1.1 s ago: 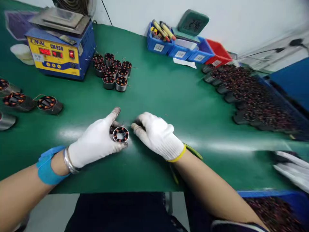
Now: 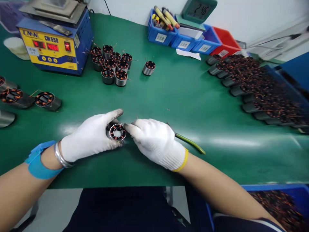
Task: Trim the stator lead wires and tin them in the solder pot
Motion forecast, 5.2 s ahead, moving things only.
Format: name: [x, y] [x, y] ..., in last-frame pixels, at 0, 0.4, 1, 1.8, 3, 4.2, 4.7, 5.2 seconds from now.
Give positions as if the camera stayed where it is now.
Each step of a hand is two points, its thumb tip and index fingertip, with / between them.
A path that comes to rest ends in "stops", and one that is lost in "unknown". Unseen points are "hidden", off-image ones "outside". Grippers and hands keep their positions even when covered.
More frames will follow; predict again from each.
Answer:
copper-wound steel stator: [117, 132] [116, 132] [119, 138] [119, 138] [120, 139] [118, 138] [105, 137] [106, 131]
left hand: [125, 141]/[121, 110] [123, 143]/[121, 114] [121, 139]/[124, 136] [121, 142]/[125, 127] [113, 130]/[105, 135] [123, 145]/[122, 133] [108, 116]/[112, 136] [111, 135]/[108, 126]
right hand: [134, 132]/[125, 128] [128, 141]/[126, 127] [142, 138]/[137, 137] [125, 139]/[127, 143] [131, 132]/[132, 133] [130, 139]/[131, 107] [135, 144]/[136, 111] [159, 126]/[155, 125]

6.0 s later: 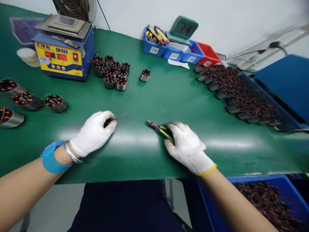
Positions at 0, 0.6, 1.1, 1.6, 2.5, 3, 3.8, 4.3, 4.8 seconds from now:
copper-wound steel stator: [109, 122] [107, 123] [106, 125] [95, 134] [125, 126] [126, 121] [123, 122] [112, 130] [111, 131]
green-handled cutting pliers: [162, 130] [132, 147] [130, 144] [133, 138] [137, 118] [143, 119] [139, 124] [115, 152] [109, 151]
left hand: [116, 121]/[114, 126] [114, 122]/[116, 124] [111, 125]/[113, 128] [102, 142]/[98, 129] [105, 131]/[106, 126] [100, 107]/[96, 121] unknown
right hand: [168, 138]/[166, 127] [125, 157]/[117, 138] [122, 153]/[118, 141] [124, 145]/[119, 132] [124, 132]/[125, 115] [125, 125]/[128, 112] [121, 124]/[126, 117] [122, 154]/[110, 144] [118, 156]/[105, 141]

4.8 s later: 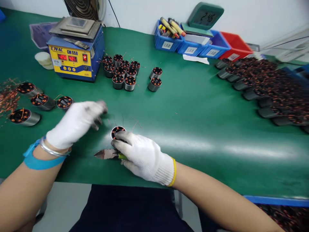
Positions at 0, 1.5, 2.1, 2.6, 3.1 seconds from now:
green-handled cutting pliers: [115, 155] [146, 130] [134, 123] [128, 119] [123, 115]
left hand: [106, 105]/[105, 113] [121, 124]/[120, 107] [119, 123]/[122, 107] stops
right hand: [124, 160]/[111, 144] [151, 138]/[141, 123] [145, 128]/[138, 120] [142, 123]/[136, 114] [138, 118]/[134, 111]

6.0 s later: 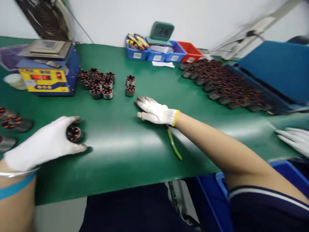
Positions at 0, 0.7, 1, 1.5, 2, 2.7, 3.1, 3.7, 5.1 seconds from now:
right hand: [137, 114]/[137, 100] [104, 151]/[102, 133] [107, 151]/[104, 132] [106, 133]/[116, 138] [97, 125]/[103, 128] [106, 132]/[103, 129] [105, 138]/[104, 132] [110, 133]/[110, 133] [103, 135]/[103, 137]

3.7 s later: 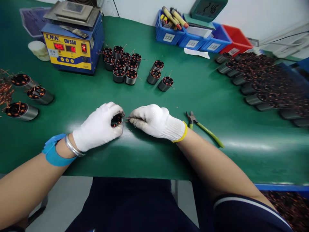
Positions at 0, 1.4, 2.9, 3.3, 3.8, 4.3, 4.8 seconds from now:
copper-wound steel stator: [117, 121] [117, 117] [116, 117] [119, 120] [110, 121] [114, 116] [106, 111]
left hand: [120, 124]/[122, 118] [116, 120]/[118, 111] [122, 122]/[122, 102] [128, 124]/[124, 103] [114, 105]/[121, 123] [125, 121]/[122, 107] [114, 116]/[107, 106]
right hand: [132, 120]/[129, 120] [129, 121]/[128, 123] [129, 116]/[129, 117] [130, 121]/[128, 94] [136, 105]/[127, 102] [128, 118]/[123, 113] [155, 99]/[153, 92]

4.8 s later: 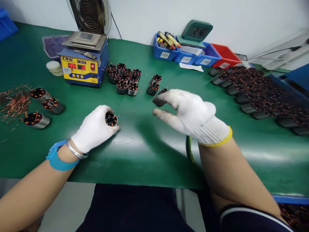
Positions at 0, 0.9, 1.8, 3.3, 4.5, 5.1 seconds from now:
copper-wound steel stator: [111, 120] [108, 123] [114, 128] [100, 128] [127, 123] [131, 116]
green-handled cutting pliers: [190, 148] [190, 148] [193, 139] [114, 118] [138, 108] [144, 103]
left hand: [118, 124]/[112, 115] [112, 117]/[113, 117] [121, 120]/[117, 104] [111, 118]/[115, 116] [117, 137]/[113, 140] [104, 107]/[100, 115]
right hand: [155, 110]/[153, 103] [174, 143]/[187, 123] [187, 155]/[194, 131] [130, 129]/[124, 111] [125, 125]/[129, 117] [130, 115]/[132, 110]

